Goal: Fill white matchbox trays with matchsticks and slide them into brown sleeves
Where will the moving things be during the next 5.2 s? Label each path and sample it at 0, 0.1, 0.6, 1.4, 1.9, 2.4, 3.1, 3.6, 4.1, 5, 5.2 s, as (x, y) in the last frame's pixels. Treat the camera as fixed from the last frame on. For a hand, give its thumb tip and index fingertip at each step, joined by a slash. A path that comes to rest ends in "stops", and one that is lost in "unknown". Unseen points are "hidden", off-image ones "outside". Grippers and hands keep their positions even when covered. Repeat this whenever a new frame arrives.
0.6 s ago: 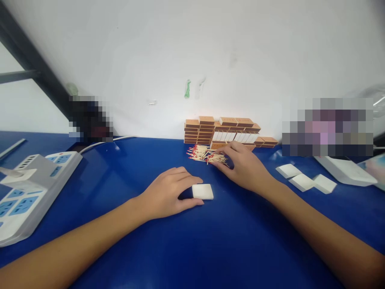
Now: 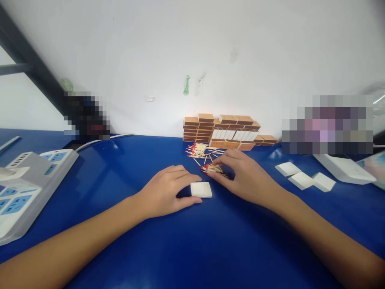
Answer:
bunch of red-tipped matchsticks: (212, 169) (212, 169) (212, 169) (215, 171) (215, 172) (213, 172) (202, 187) (200, 188) stops
left hand: (201, 200)/(203, 181) (201, 200)/(203, 181) (202, 200)/(203, 181) (202, 200)/(204, 182) (202, 200)/(204, 179) (199, 195)/(201, 166) (200, 198)/(203, 166) (200, 197)/(203, 166) (200, 198)/(204, 166) stops
right hand: (212, 172)/(213, 169) (214, 167)/(215, 167) (214, 165)/(223, 170) (218, 170)/(220, 173) (218, 171)/(222, 178) (217, 172)/(218, 176) (213, 184)/(211, 186) (211, 191)/(216, 192) (209, 190)/(217, 195) (208, 186)/(210, 191) (206, 188)/(204, 190)

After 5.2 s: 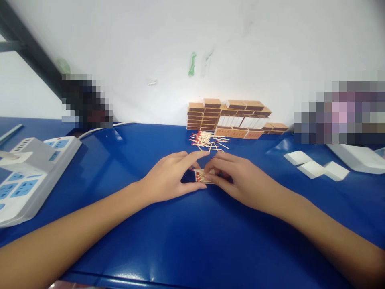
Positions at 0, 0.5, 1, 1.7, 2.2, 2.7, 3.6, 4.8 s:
right hand: (210, 175)/(208, 177) (208, 177)/(211, 178) (207, 177)/(204, 177) (223, 161)/(233, 162) (222, 160)/(229, 163) (223, 161)/(227, 165) (222, 165)/(229, 168) (226, 163)/(235, 168)

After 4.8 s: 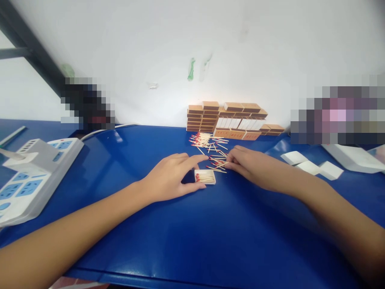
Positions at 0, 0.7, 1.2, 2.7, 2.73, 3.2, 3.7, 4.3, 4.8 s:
bunch of red-tipped matchsticks: (220, 165) (214, 168) (205, 176) (205, 176) (205, 176) (206, 177) (205, 177) (207, 180) (208, 179)
left hand: (205, 186)/(208, 159) (204, 184)/(207, 156) (205, 185)/(208, 157) (208, 188)/(203, 174) (208, 188)/(204, 174) (209, 188)/(205, 177) stops
right hand: (225, 162)/(234, 168) (219, 167)/(224, 169) (214, 175)/(216, 169) (210, 177)/(214, 179) (210, 177)/(214, 179) (210, 176)/(212, 177) (209, 178)/(210, 180) (213, 177)/(214, 179) (213, 174)/(217, 178)

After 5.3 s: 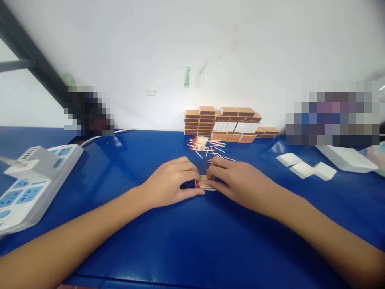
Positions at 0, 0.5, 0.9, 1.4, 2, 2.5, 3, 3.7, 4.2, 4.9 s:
red-tipped matchstick: hidden (211, 171) (213, 168) (202, 180) hidden hidden hidden hidden hidden hidden
red-tipped matchstick: hidden hidden hidden hidden (216, 169) (215, 169) (202, 179) hidden hidden hidden
left hand: (206, 192)/(201, 184) (204, 192)/(206, 175) (205, 191)/(206, 169) (204, 190)/(205, 166) (205, 190)/(204, 177) (204, 191)/(200, 184) (203, 190)/(201, 172) (204, 191)/(199, 183) (205, 190)/(200, 181) (205, 191)/(199, 185)
right hand: (209, 179)/(212, 182) (218, 172)/(220, 173) (219, 166)/(222, 171) (209, 176)/(211, 179) (220, 167)/(225, 168) (219, 165)/(222, 170) (208, 177)/(210, 180) (222, 181)/(228, 185) (206, 184)/(210, 185) (214, 176)/(218, 180)

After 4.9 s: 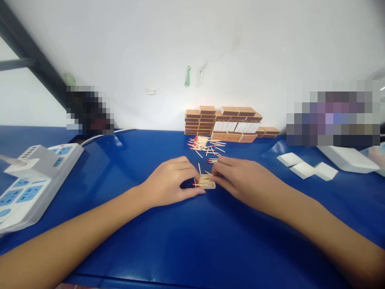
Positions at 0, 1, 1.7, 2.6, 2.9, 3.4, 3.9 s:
right hand: (214, 176)/(219, 180) (213, 177)/(213, 182) (210, 169)/(213, 174) (202, 185)/(204, 190) (203, 186)/(204, 189) (204, 183)/(204, 187) (206, 182)/(208, 186)

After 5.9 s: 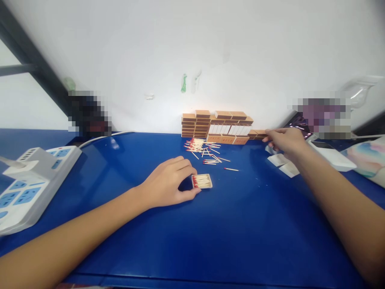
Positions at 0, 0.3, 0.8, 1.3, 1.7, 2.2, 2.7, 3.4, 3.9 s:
white matchbox tray: (202, 181) (203, 178) (196, 159) (197, 161) (194, 165) hidden hidden hidden hidden
brown matchbox sleeve: (263, 132) (265, 129) (212, 146) (209, 153) (202, 158) (198, 165) (187, 108) (178, 127) (175, 127)
left hand: (199, 189)/(197, 178) (199, 185)/(197, 175) (195, 167)/(190, 157) (196, 170)/(193, 156) (199, 177)/(196, 157) (201, 182)/(198, 162) (184, 118)/(182, 111) (178, 125)/(171, 121) (177, 134)/(172, 137)
right hand: (264, 129)/(265, 137) (267, 129)/(270, 132) (217, 142)/(227, 155) (213, 147)/(216, 153) (206, 154)/(198, 162) (200, 167)/(190, 164) (209, 159)/(208, 144) (212, 155)/(212, 152) (210, 157)/(213, 161)

